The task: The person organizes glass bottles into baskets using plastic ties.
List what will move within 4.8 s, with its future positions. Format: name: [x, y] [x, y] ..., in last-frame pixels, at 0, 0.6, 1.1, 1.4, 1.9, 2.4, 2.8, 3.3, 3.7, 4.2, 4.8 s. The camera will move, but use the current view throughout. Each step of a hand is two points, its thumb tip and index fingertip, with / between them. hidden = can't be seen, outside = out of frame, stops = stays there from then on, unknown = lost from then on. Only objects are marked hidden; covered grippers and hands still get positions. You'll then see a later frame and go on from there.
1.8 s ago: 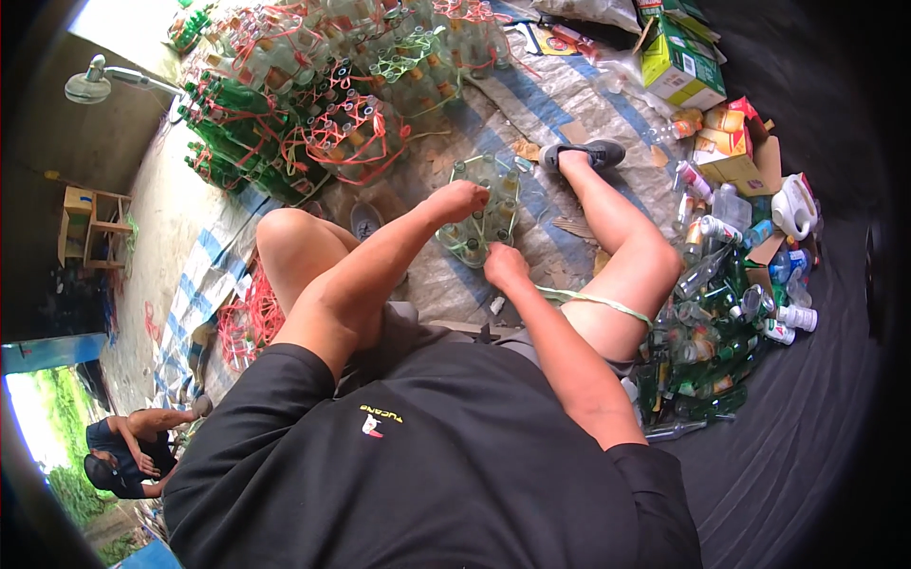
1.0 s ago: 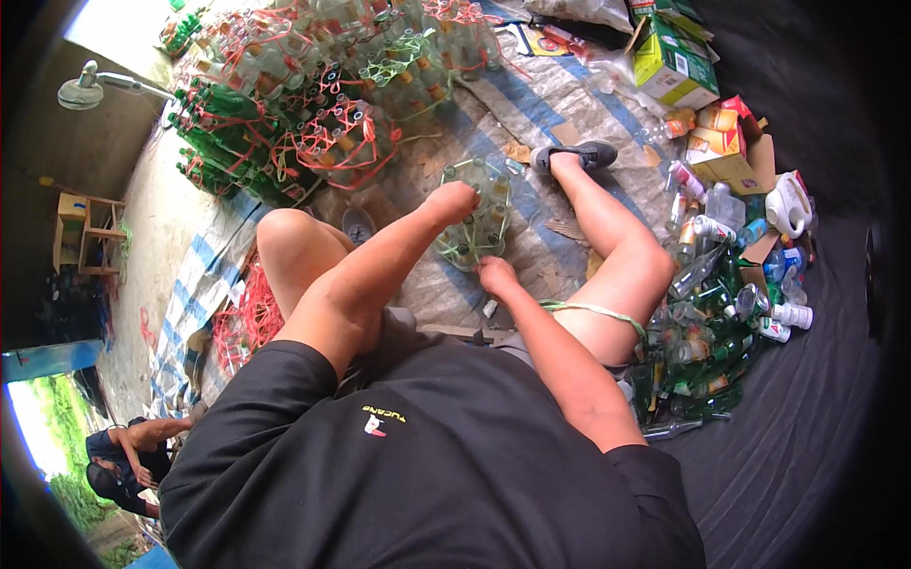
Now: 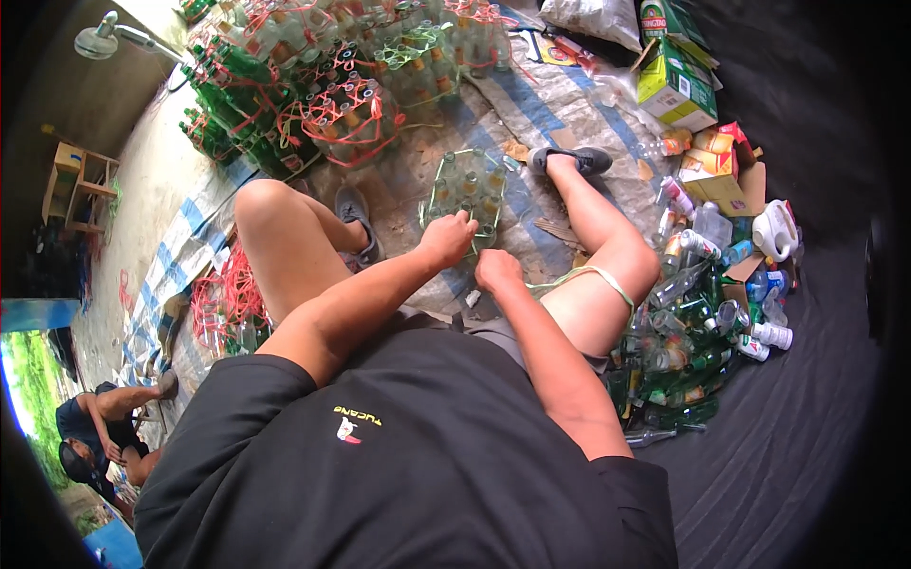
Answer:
bundle of clear glass bottles: [468, 195] [469, 194] [470, 193] [465, 197] [456, 203] [447, 201] [468, 201] [452, 204] [450, 204] [454, 197] [459, 203]
light green plastic tie: [565, 279] [577, 266] [573, 271] [568, 267] [548, 285] [557, 284] [571, 289] [552, 279] stops
left hand: [464, 237]/[466, 233] [466, 233]/[476, 226] [462, 234]/[466, 229] [462, 240]/[455, 234] [426, 232]/[424, 233] [469, 245]/[464, 245] [473, 246]/[469, 245] [466, 249]/[463, 243] [463, 246]/[462, 240] [465, 242]/[462, 236] [440, 235]/[440, 235]
right hand: [486, 267]/[485, 265] [500, 246]/[498, 246] [503, 235]/[505, 237] [496, 236]/[487, 226] [455, 246]/[452, 243] [470, 241]/[466, 251] [483, 244]/[481, 251] [476, 239]/[472, 246] [474, 237]/[469, 241] [470, 243]/[475, 243] [479, 245]/[486, 246]

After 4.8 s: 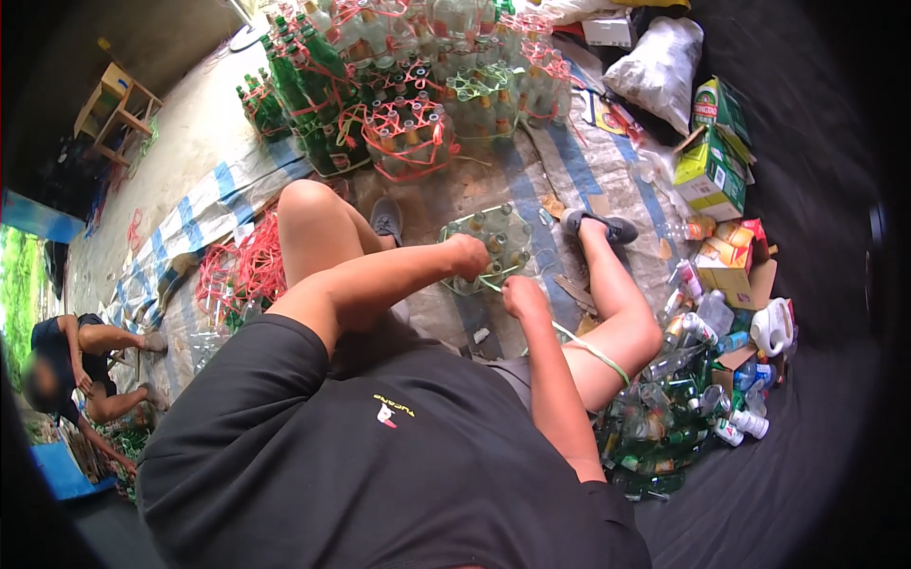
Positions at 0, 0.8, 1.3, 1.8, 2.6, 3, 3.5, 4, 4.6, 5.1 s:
bundle of clear glass bottles: [494, 245] [487, 245] [484, 245] [485, 243] [487, 245] [490, 251] [467, 252] [479, 240] [476, 241] [488, 245]
light green plastic tie: [564, 331] [560, 333] [553, 323] [555, 321] [566, 335] [569, 353] [592, 336] [618, 330] [614, 339] [598, 350]
left hand: [470, 270]/[470, 269] [469, 259]/[473, 258] [475, 243]/[470, 243] [473, 240]/[469, 241] [479, 241]/[479, 243] [478, 247]/[483, 248] [484, 255]/[484, 252] [510, 270]/[510, 266] [498, 288]/[498, 276] [492, 277]/[491, 275]
right hand: [503, 288]/[508, 291] [489, 285]/[495, 288] [477, 257]/[486, 258] [485, 252]/[487, 256] [492, 257]/[493, 258] [491, 284]/[493, 285] [499, 293]/[494, 282] [505, 282]/[504, 275] [509, 292]/[508, 285] [505, 289]/[505, 291]

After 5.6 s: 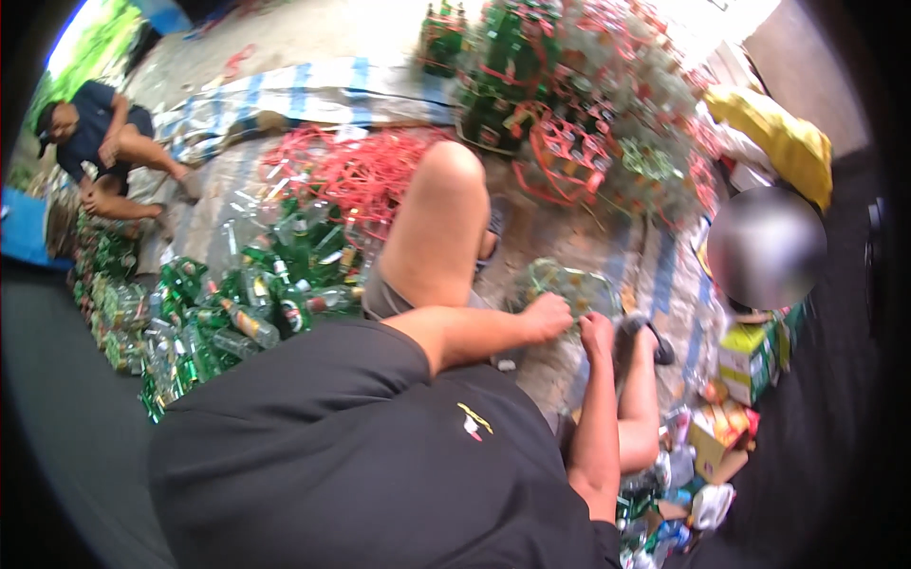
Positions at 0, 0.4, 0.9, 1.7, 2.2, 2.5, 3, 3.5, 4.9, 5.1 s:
bundle of clear glass bottles: [569, 294] [563, 290] [566, 295] [570, 296] [558, 298] [554, 292] [549, 293] [547, 296] [553, 308] [552, 307]
light green plastic tie: [602, 440] [603, 441] [604, 441] [604, 448] [603, 451] [600, 456] [594, 463] [557, 436] [570, 420] [577, 413]
left hand: [562, 327]/[558, 325] [564, 327]/[560, 327] [562, 328]/[560, 327] [576, 338]/[570, 336] [559, 333]/[561, 331] [551, 338]/[556, 334] [543, 337]/[548, 332] [548, 323]/[543, 319] [555, 314]/[555, 312] [560, 312]/[562, 309]
right hand: [582, 319]/[584, 322] [583, 321]/[591, 326] [574, 336]/[576, 338] [576, 338]/[576, 340] [558, 336]/[553, 338] [608, 332]/[602, 333] [535, 333]/[541, 331] [527, 335]/[525, 342] [553, 342]/[554, 345] [567, 330]/[566, 331]

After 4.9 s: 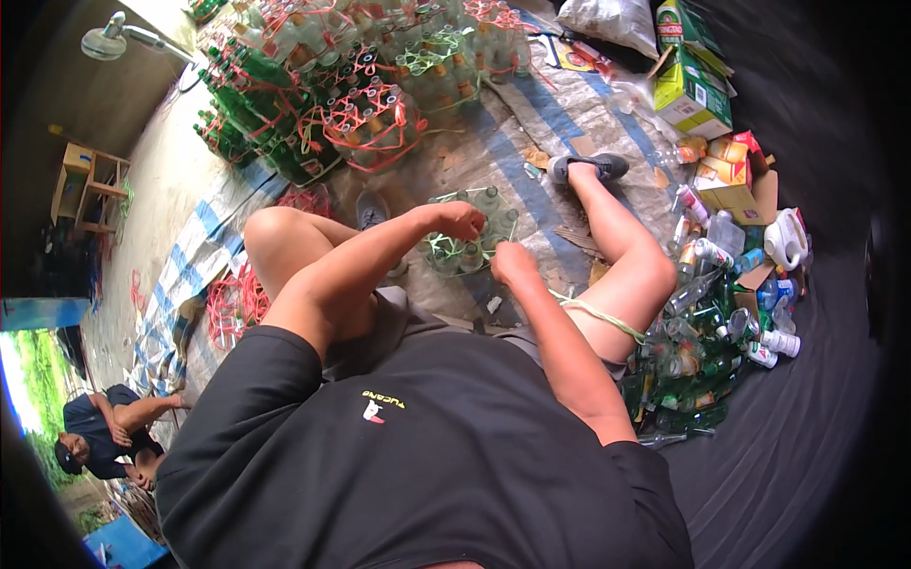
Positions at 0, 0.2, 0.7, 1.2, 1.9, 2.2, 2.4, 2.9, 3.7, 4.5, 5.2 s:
bundle of clear glass bottles: [470, 233] [467, 234] [465, 234] [469, 233] [469, 232] [466, 233] [469, 232] [470, 231] [461, 224] [452, 211] [443, 219]
light green plastic tie: [575, 303] [573, 293] [569, 287] [572, 286] [595, 300] [592, 296] [616, 315] [600, 298] [502, 234] [595, 322] [551, 310]
left hand: [474, 237]/[475, 235] [477, 231]/[477, 227] [476, 220]/[474, 218] [478, 222]/[481, 220] [485, 214]/[485, 215] [483, 217]/[484, 219] [488, 226]/[488, 223] [486, 227]/[486, 222] [492, 244]/[491, 242] [450, 247]/[449, 247] [471, 256]/[463, 254]
right hand: [497, 258]/[502, 259] [494, 240]/[497, 239] [483, 228]/[491, 232] [493, 222]/[497, 223] [496, 221]/[494, 219] [497, 224]/[499, 222] [500, 221]/[499, 220] [506, 263]/[510, 263] [507, 231]/[512, 229] [475, 259]/[484, 263] [471, 257]/[480, 259]

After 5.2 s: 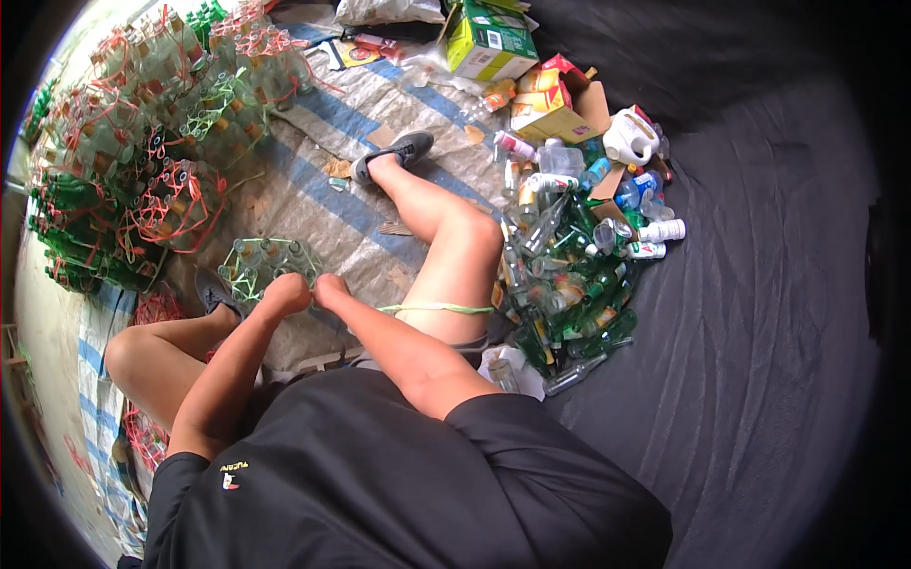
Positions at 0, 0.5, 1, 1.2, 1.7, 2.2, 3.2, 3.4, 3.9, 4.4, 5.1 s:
light green plastic tie: [406, 307] [410, 296] [415, 299] [405, 297] [398, 292] [426, 295] [391, 283] [393, 282] [470, 295] [465, 315] [306, 266]
left hand: [306, 294]/[300, 295] [303, 296]/[298, 299] [297, 293]/[295, 291] [292, 289]/[290, 286] [275, 293]/[274, 291] [281, 281]/[280, 276] [275, 277]/[273, 268] [274, 273]/[273, 271] [278, 259]/[278, 259] [280, 265]/[279, 265] [306, 287]/[305, 284]
right hand: [311, 292]/[321, 290] [313, 287]/[325, 283] [339, 301]/[342, 302] [331, 302]/[330, 297] [299, 277]/[298, 274] [291, 276]/[291, 275] [288, 276]/[295, 270] [288, 273]/[294, 268] [297, 263]/[301, 260] [312, 279]/[313, 271] [309, 262]/[314, 254]

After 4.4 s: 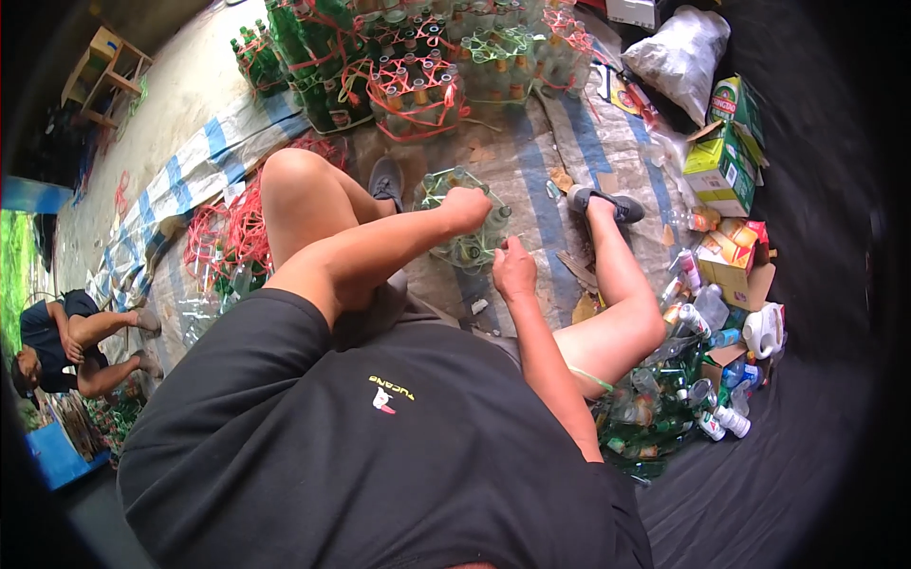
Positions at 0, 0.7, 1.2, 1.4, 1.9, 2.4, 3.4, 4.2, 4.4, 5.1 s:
bundle of clear glass bottles: [461, 220] [458, 211] [453, 213] [450, 212] [448, 212] [451, 215] [450, 210] [446, 212] [445, 211] [461, 210]
light green plastic tie: [585, 374] [499, 237] [582, 340] [578, 345] [549, 324] [568, 338] [561, 326] [573, 337] [602, 363] [589, 347]
left hand: [480, 218]/[478, 216] [486, 251]/[485, 249] [448, 248]/[447, 247] [444, 241]/[441, 240] [458, 250]/[465, 254] [460, 245]/[460, 245] [437, 228]/[438, 226] [440, 223]/[443, 222] [446, 216]/[447, 215] [469, 216]/[464, 207]
right hand: [498, 250]/[502, 245] [506, 236]/[513, 233] [475, 262]/[480, 268] [464, 262]/[467, 265] [469, 253]/[479, 257] [482, 260]/[488, 262] [453, 236]/[454, 232] [463, 227]/[463, 228] [470, 226]/[472, 227] [487, 264]/[481, 261]

